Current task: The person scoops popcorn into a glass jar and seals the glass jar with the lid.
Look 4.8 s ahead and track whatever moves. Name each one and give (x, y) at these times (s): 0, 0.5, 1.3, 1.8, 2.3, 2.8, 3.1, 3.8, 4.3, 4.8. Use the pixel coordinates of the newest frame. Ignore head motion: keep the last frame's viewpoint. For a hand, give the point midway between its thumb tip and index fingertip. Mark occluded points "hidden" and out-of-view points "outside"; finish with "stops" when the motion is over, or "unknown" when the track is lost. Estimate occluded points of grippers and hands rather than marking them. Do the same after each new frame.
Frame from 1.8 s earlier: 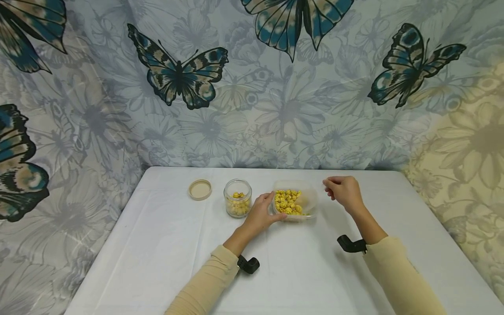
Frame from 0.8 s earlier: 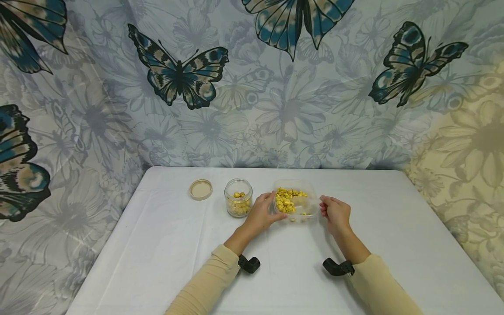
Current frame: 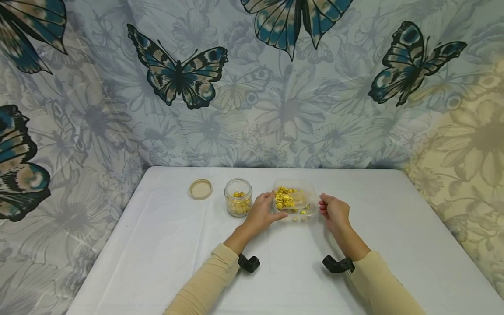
right hand: (328, 195) (330, 195) (336, 195) (336, 195) (335, 195) (334, 194) (335, 193) (335, 190) (334, 188) (333, 183)

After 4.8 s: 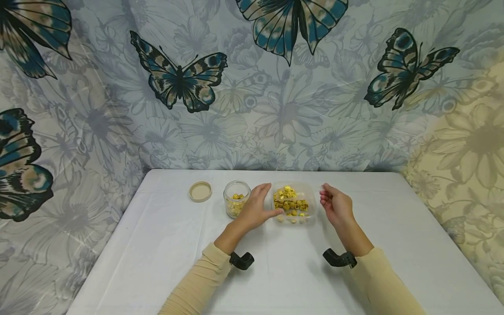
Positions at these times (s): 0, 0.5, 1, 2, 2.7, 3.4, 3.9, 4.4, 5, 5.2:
translucent plastic scoop: (299, 190) (295, 185) (290, 182) (279, 181) (273, 181) (271, 181) (267, 179) (264, 175) (261, 172) (259, 171)
left hand: (284, 197) (280, 192) (272, 188) (256, 186) (244, 190) (244, 194) stops
right hand: (331, 185) (326, 179) (320, 175) (309, 173) (302, 174) (301, 174) (297, 170) (290, 160) (284, 155) (279, 155)

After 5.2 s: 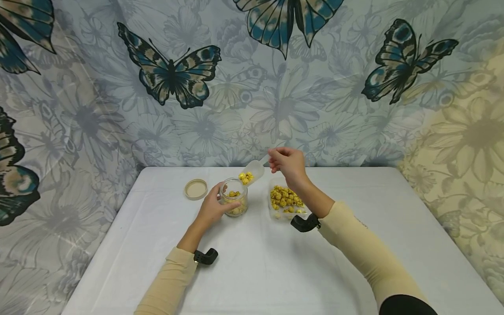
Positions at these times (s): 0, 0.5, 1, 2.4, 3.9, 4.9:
translucent plastic scoop: (255, 169) (254, 170) (256, 169) (257, 167) (279, 163) (292, 162)
left hand: (239, 192) (239, 192) (239, 192) (239, 192) (245, 180) (261, 177)
right hand: (275, 151) (274, 152) (278, 151) (282, 150) (309, 147) (326, 146)

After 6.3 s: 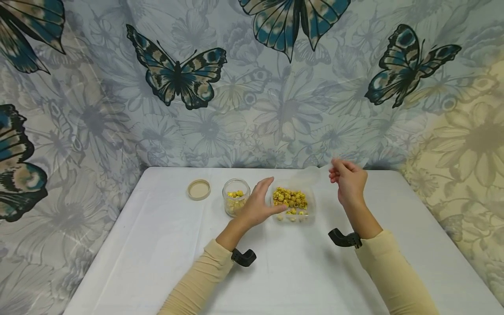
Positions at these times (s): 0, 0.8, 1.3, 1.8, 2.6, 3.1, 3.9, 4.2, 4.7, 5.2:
translucent plastic scoop: (310, 176) (312, 184) (302, 185) (310, 194) (303, 194) (300, 197) (300, 200) (300, 198) (302, 195) (303, 194)
right hand: (339, 159) (336, 167) (321, 173) (331, 176) (330, 180) (325, 187) (326, 194) (326, 194) (329, 191) (333, 191)

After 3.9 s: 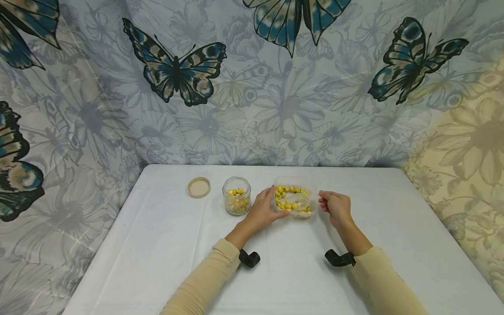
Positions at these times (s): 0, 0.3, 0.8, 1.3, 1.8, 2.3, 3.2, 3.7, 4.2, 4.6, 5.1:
translucent plastic scoop: (301, 199) (301, 197) (303, 193) (304, 193) (305, 193) (304, 192) (305, 191) (304, 190) (303, 187) (302, 183) (299, 178)
right hand: (327, 193) (328, 192) (331, 189) (335, 190) (337, 189) (337, 188) (337, 186) (337, 183) (336, 178) (334, 173) (330, 168)

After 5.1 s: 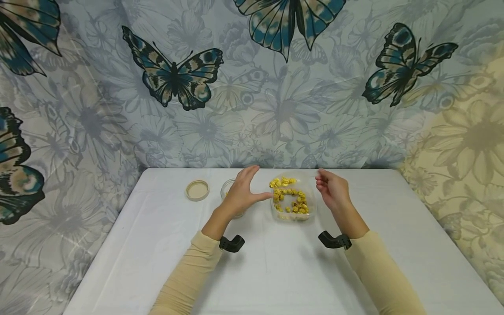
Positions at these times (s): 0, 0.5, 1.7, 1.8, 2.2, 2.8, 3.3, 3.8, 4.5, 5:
translucent plastic scoop: (295, 179) (287, 177) (269, 178) (268, 178) (267, 178) (258, 175) stops
left hand: (272, 181) (261, 180) (245, 186) (244, 187) (241, 190) stops
right hand: (326, 170) (319, 167) (300, 168) (299, 168) (297, 168) (283, 161) (285, 159) stops

